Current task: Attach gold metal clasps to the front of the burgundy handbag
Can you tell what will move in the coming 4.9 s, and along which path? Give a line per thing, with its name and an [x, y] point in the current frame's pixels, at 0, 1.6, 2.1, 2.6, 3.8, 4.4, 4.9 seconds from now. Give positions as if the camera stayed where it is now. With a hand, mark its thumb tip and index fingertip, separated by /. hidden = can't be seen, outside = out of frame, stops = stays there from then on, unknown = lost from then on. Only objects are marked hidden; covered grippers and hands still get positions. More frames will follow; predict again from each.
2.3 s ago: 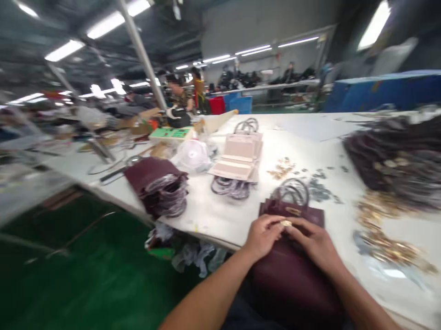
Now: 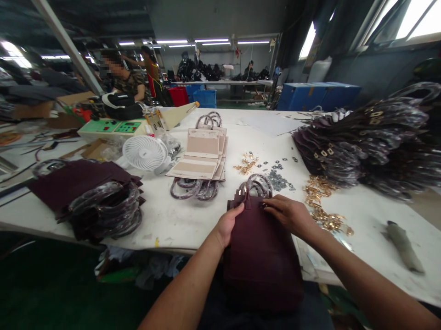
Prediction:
burgundy handbag panel with beige lining: [260, 252] [249, 225] [248, 226] [256, 249] [251, 234] [244, 223] [260, 267]
left hand: [245, 205]/[257, 209] [244, 212]/[252, 220] [241, 214]/[253, 221] [243, 210]/[257, 216] [239, 209]/[253, 215] [254, 229]/[250, 217] [264, 227]/[259, 216]

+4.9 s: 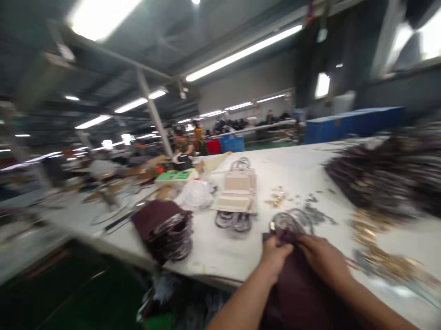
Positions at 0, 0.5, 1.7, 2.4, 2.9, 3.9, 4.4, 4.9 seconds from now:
burgundy handbag panel with beige lining: [300, 289] [313, 280] [313, 283] [305, 288] [306, 290] [310, 289] [314, 290] [309, 286]
gold metal clasp: hidden [308, 233] [303, 237] hidden hidden [282, 235] [305, 237] [300, 238]
small silver backing plate: hidden [435, 274] [332, 250] hidden hidden hidden hidden hidden
left hand: [297, 248]/[293, 240] [293, 234]/[286, 227] [276, 229]/[276, 229] [272, 233]/[276, 235] [274, 236]/[278, 235] [277, 233]/[279, 231] [278, 230]/[277, 229] [286, 236]/[276, 225]
right hand: [302, 244]/[293, 242] [435, 275]/[428, 267] [330, 249]/[334, 244] [285, 244]/[283, 239] [286, 244]/[282, 242] [286, 241]/[282, 236] [335, 245]/[332, 244] [379, 252]/[372, 251]

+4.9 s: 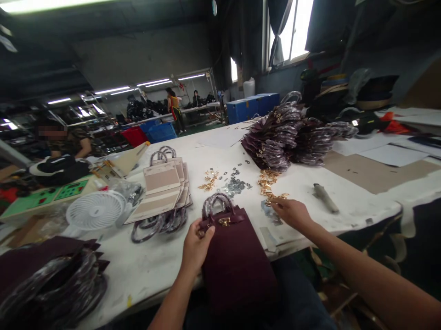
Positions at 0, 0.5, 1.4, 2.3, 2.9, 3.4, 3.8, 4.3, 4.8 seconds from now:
burgundy handbag panel with beige lining: [236, 261] [236, 270] [236, 262] [239, 263] [241, 265] [239, 263] [240, 267] [225, 263] [180, 256]
gold metal clasp: [225, 221] [228, 222] hidden hidden hidden hidden [218, 229] [181, 251] hidden
left hand: [213, 227]/[204, 219] [228, 228]/[230, 219] [231, 213]/[235, 213] [232, 221]/[231, 217] [231, 219]/[229, 218] [231, 218]/[226, 220] [206, 235]/[204, 223] [228, 305]/[201, 267] [149, 302]/[156, 263]
right hand: [272, 205]/[269, 205] [243, 230]/[239, 224] [240, 214]/[241, 215] [241, 222]/[237, 219] [240, 223]/[237, 222] [236, 223]/[240, 218] [235, 223]/[247, 224] [198, 252]/[218, 244] [151, 281]/[164, 266]

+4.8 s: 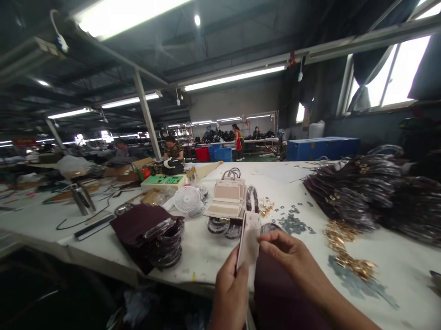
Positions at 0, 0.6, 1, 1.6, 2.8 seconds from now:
burgundy handbag panel with beige lining: [248, 252] [220, 195] [222, 199] stops
left hand: [248, 260]/[246, 242] [223, 171]/[222, 167] [248, 205]/[245, 197] [248, 224]/[251, 215] [262, 253]/[260, 251]
right hand: [263, 242]/[260, 242] [292, 257]/[293, 260] unknown

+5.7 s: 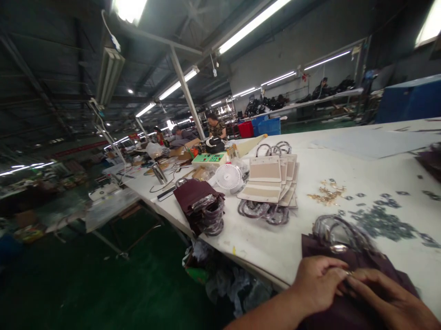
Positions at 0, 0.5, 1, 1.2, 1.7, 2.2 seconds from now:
gold metal clasp: [347, 273] [339, 261] [342, 259] [342, 257] [369, 262] [363, 255]
burgundy handbag panel with handles: [358, 298] [358, 298] [358, 298] [358, 298] [347, 304] [350, 300]
left hand: [347, 271]/[347, 266] [345, 263]/[344, 255] [346, 263]/[346, 255] [341, 259]/[342, 250] [319, 251]/[302, 230] [340, 245]/[336, 235]
right hand: [347, 278]/[348, 279] [349, 261]/[341, 261] [351, 257]/[345, 262] [348, 262]/[340, 252] [374, 257]/[364, 259] [373, 256]/[362, 253]

